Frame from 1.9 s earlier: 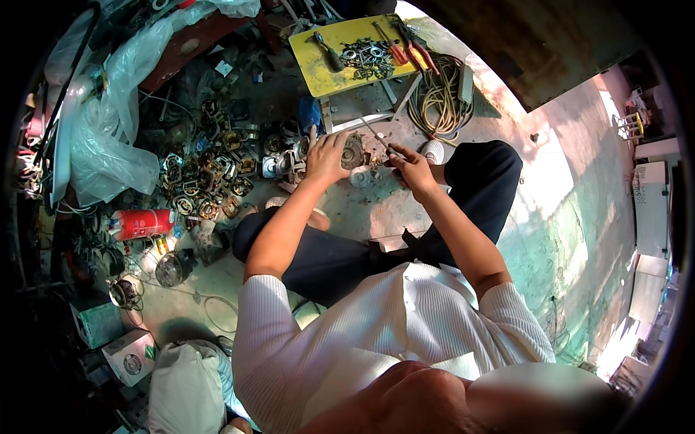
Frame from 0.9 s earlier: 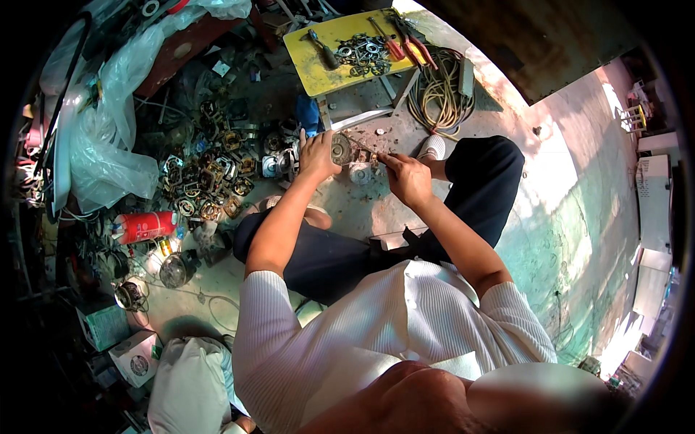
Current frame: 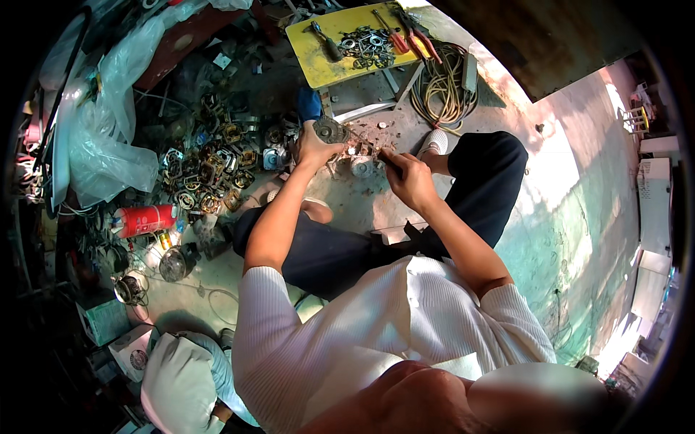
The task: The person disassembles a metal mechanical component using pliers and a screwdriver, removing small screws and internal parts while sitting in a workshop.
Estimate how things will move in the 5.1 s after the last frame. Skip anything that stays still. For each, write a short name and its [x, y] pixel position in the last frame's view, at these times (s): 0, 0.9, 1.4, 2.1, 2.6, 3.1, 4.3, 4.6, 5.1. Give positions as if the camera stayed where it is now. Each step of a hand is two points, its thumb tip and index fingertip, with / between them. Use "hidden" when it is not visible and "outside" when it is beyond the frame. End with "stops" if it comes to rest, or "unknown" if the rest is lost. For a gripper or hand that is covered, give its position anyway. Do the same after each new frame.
round metal motor component: [328, 132] [323, 129] [323, 129] [318, 132] [324, 147] [337, 155] [354, 173] [355, 173] [360, 171]
long black-handled screwdriver: [378, 153] [382, 154] [378, 156] [391, 125] [377, 164] stops
left hand: [339, 145]/[313, 123] [337, 140]/[307, 120] [335, 140]/[311, 120] [332, 139]/[311, 129] [328, 128]/[329, 138] [332, 138]/[342, 144] [345, 157]/[356, 165] stops
right hand: [391, 167]/[384, 149] [389, 166]/[389, 151] [388, 171]/[387, 153] [394, 152]/[396, 131] [389, 183]/[386, 162] [388, 174]/[390, 160] [384, 175]/[382, 166] [385, 174]/[383, 164] [386, 170]/[383, 160]

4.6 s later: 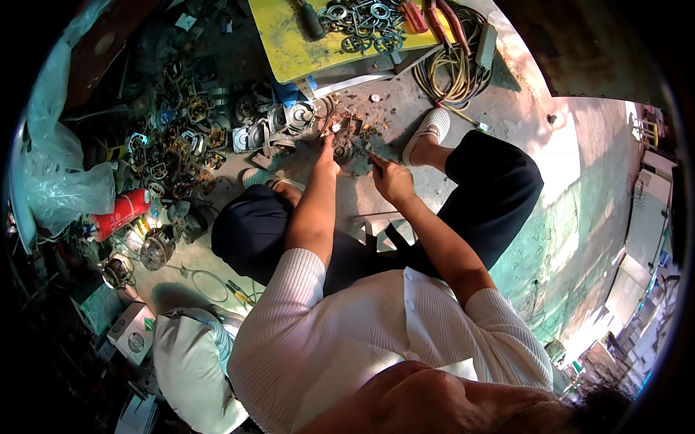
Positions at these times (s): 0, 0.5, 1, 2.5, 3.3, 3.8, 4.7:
long black-handled screwdriver: [368, 157] [371, 156] [369, 153] [367, 153] [374, 152] [360, 165] [369, 143]
right hand: [375, 168]/[373, 155] [376, 165]/[373, 152] [374, 163]/[372, 153] [367, 162]/[369, 150] [376, 156]/[373, 148] [363, 162]/[358, 158] [372, 147]/[369, 143]

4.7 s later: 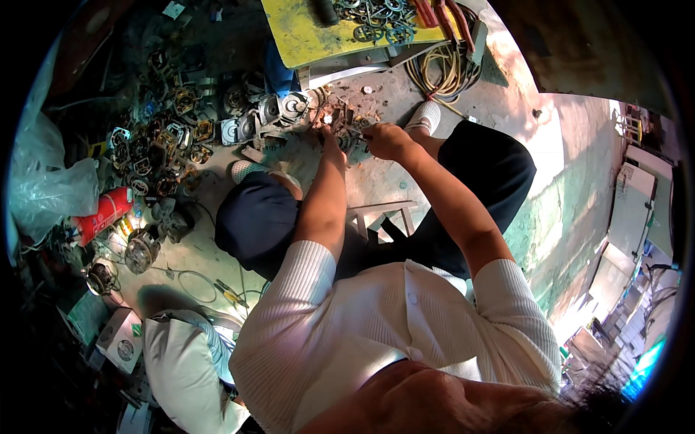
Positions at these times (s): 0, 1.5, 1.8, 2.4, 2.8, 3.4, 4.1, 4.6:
long black-handled screwdriver: [364, 135] [366, 149] [366, 150] [365, 146] [370, 148] [370, 140] [367, 156] [360, 155]
right hand: [367, 138]/[363, 134] [366, 156]/[366, 147] [363, 157]/[364, 150] [362, 148]/[362, 142] [372, 153]/[373, 146] [373, 144]/[371, 139] [371, 153]/[369, 158] [361, 146]/[354, 154]

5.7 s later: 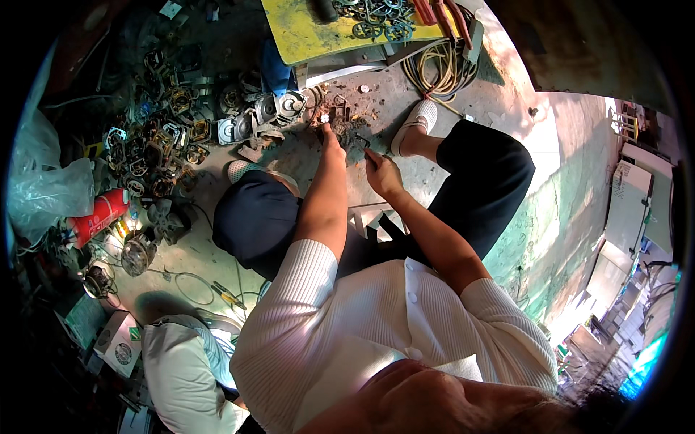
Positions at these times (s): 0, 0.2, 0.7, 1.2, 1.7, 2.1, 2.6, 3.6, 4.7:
long black-handled screwdriver: [366, 153] [369, 155] [366, 140] [371, 152] [373, 152] [374, 150] [371, 154] [371, 149] [371, 128]
left hand: [323, 120]/[337, 129] [324, 119]/[335, 132] [335, 121]/[338, 145] [332, 120]/[334, 142] [330, 122]/[335, 141] [329, 121]/[333, 143] [330, 119]/[335, 140] [330, 120]/[338, 143] [328, 120]/[344, 133]
right hand: [368, 160]/[367, 148] [372, 163]/[368, 152] [368, 143]/[365, 134] [377, 160]/[374, 150] [374, 158]/[371, 149] [375, 156]/[375, 147] [373, 160]/[373, 151] [373, 155]/[371, 145] [375, 132]/[370, 128]

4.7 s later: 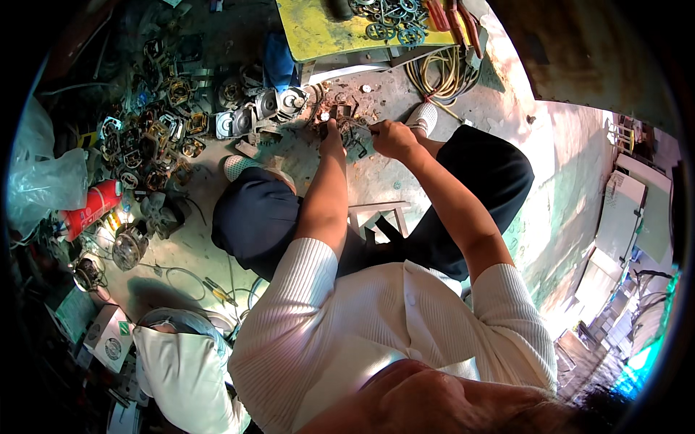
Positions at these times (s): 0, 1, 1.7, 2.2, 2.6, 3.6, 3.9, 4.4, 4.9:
long black-handled screwdriver: [370, 128] [365, 145] [371, 146] [370, 152] [367, 149] [355, 144] [392, 145] [365, 147] [367, 144]
left hand: [326, 118]/[341, 131] [326, 117]/[337, 132] [326, 118]/[340, 132] [328, 120]/[338, 136] [330, 118]/[337, 144] unknown
right hand: [375, 133]/[370, 128] [369, 156]/[362, 140] [375, 151]/[370, 142] [370, 144]/[368, 147] [367, 152]/[364, 144] [350, 150]/[353, 141] [383, 145]/[384, 146] [369, 155]/[366, 145] [373, 152]/[367, 141]

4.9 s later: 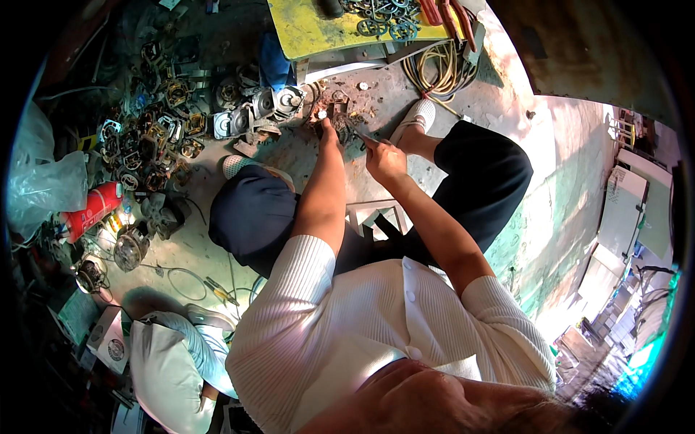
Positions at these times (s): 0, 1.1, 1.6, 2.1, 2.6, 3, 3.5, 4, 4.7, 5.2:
round metal motor component: hidden hidden hidden [337, 131] [338, 130] [340, 131] [341, 130] [328, 130] [246, 105] [213, 84]
long black-handled screwdriver: [365, 141] [364, 140] [363, 145] [364, 148] [363, 140] [363, 140] [360, 133] [372, 116] [454, 2] [437, 0]
right hand: [370, 149]/[364, 138] [369, 147]/[363, 139] [364, 151]/[361, 141] [364, 151]/[361, 144] [363, 147]/[362, 139] [365, 146]/[362, 137] [361, 138]/[358, 133] [372, 149]/[371, 123] [451, 15]/[458, 2] outside

